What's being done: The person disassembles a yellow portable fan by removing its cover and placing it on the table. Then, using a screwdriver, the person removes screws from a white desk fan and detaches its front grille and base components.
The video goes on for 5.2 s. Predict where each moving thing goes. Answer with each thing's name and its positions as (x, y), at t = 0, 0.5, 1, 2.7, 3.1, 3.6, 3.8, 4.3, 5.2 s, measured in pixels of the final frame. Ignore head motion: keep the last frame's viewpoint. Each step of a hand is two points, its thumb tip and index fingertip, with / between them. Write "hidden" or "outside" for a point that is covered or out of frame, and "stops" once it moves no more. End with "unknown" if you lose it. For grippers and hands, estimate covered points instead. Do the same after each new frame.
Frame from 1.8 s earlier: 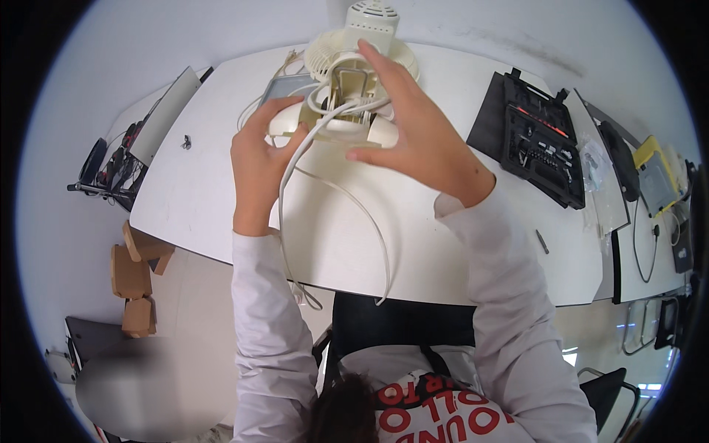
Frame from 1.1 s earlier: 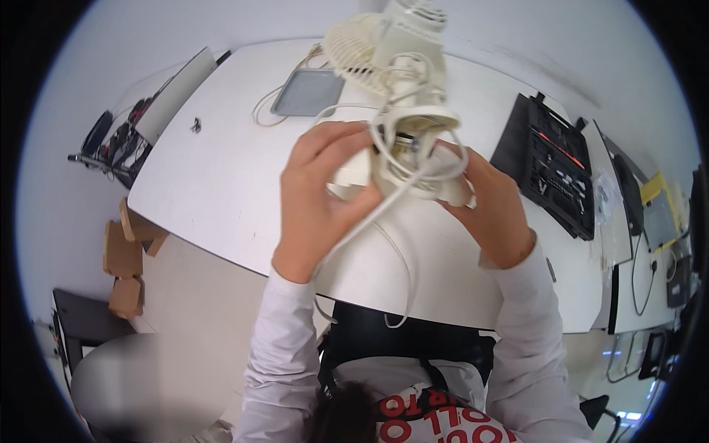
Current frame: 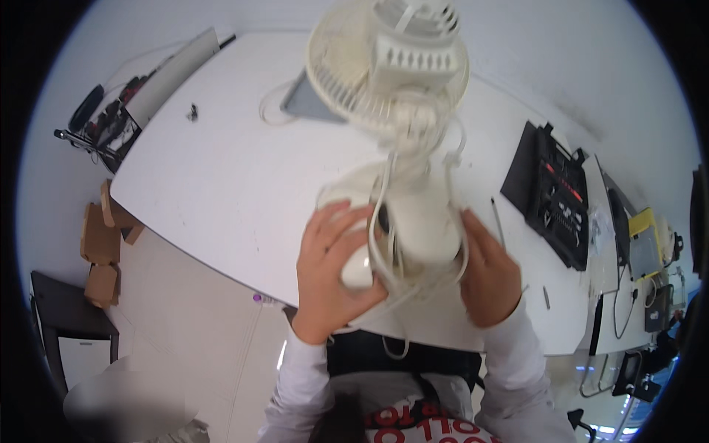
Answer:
cream desk fan: (404, 161) (421, 167) (419, 176) (428, 183) (421, 186) (422, 186) (426, 195) stops
vented fan motor cover: (414, 42) (468, 86) (465, 88) (468, 78) (450, 88) (459, 80) (470, 90) stops
white power cord with plug: (393, 346) (393, 346) (393, 346) (393, 346) (393, 346) (393, 346) (393, 346) (418, 359) (363, 388)
left hand: (377, 269)/(376, 231) (394, 302)/(390, 239) (386, 305)/(384, 241) (383, 307)/(373, 241) (380, 305)/(371, 241) (388, 298)/(385, 238) (377, 322)/(368, 285) (414, 374)/(400, 374) (302, 325)/(317, 304)
right hand: (467, 255)/(455, 216) (461, 274)/(452, 240) (543, 310)/(547, 283) unknown

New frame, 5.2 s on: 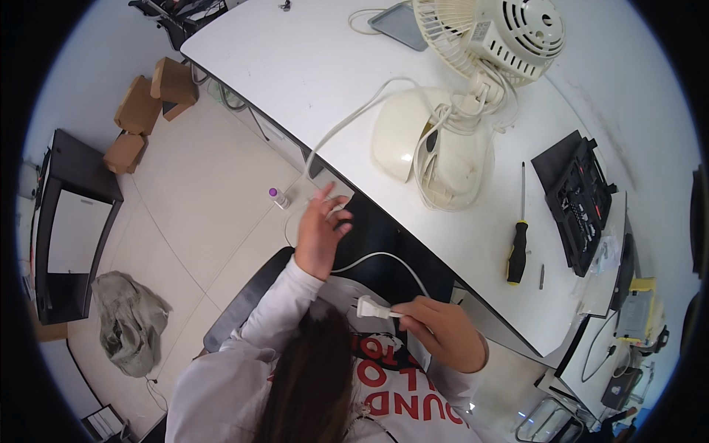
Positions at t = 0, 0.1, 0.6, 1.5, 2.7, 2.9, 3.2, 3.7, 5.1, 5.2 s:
cream desk fan: (468, 102) (468, 102) (468, 102) (468, 102) (491, 94) (493, 94) (487, 89) stops
vented fan motor cover: (521, 35) (521, 35) (521, 35) (521, 35) (515, 25) (506, 23) (512, 23) (506, 25) stops
white power cord with plug: (349, 267) (336, 267) (314, 250) (436, 298) (395, 204) stops
left hand: (316, 193)/(335, 186) (284, 180)/(306, 169) (209, 216)/(224, 241) (367, 212)/(378, 202) (518, 53)/outside (495, 43)/outside (499, 40)/outside (512, 37)/outside (513, 35)/outside (514, 35)/outside
right hand: (405, 322)/(398, 309) (393, 315)/(388, 305) (417, 293)/(433, 256) (480, 283)/(474, 264) (558, 180)/(584, 145) (581, 118)/(609, 103) (558, 65)/(574, 62) (566, 78)/(571, 76) (586, 76)/(563, 72) (586, 76)/(563, 73)

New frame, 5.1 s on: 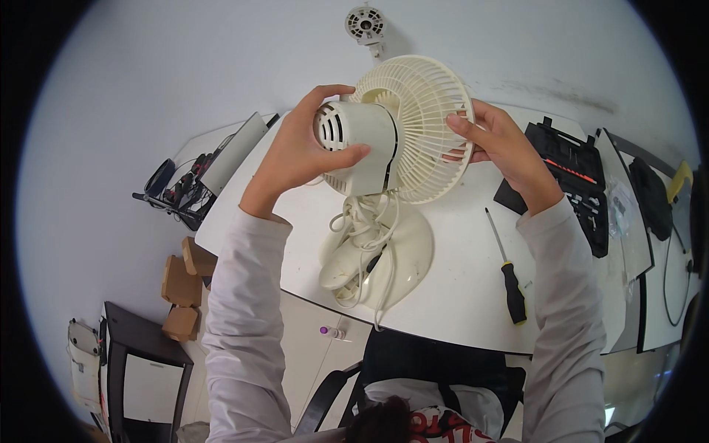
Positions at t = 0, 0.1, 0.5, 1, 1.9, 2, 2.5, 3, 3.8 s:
cream desk fan: (388, 199) (388, 200) (391, 198) (390, 202) (385, 205) (387, 203) (391, 201) (393, 203) (408, 200)
vented fan motor cover: (356, 142) (356, 143) (355, 146) (341, 141) (321, 135) (320, 133) (321, 134) (313, 131) (312, 136)
left hand: (365, 151)/(353, 93) (364, 150)/(352, 93) (362, 156)/(353, 102) (335, 145)/(349, 97) (311, 130)/(339, 86) (302, 129)/(331, 80) (324, 138)/(315, 86) (306, 140)/(317, 87) (309, 141)/(308, 86)
right hand: (447, 113)/(441, 120) (447, 112)/(441, 121) (448, 120)/(442, 123) (451, 122)/(442, 125) (450, 121)/(441, 124) (447, 121)/(439, 123) (445, 128)/(441, 131) (441, 132)/(439, 134) (436, 146)/(454, 155)

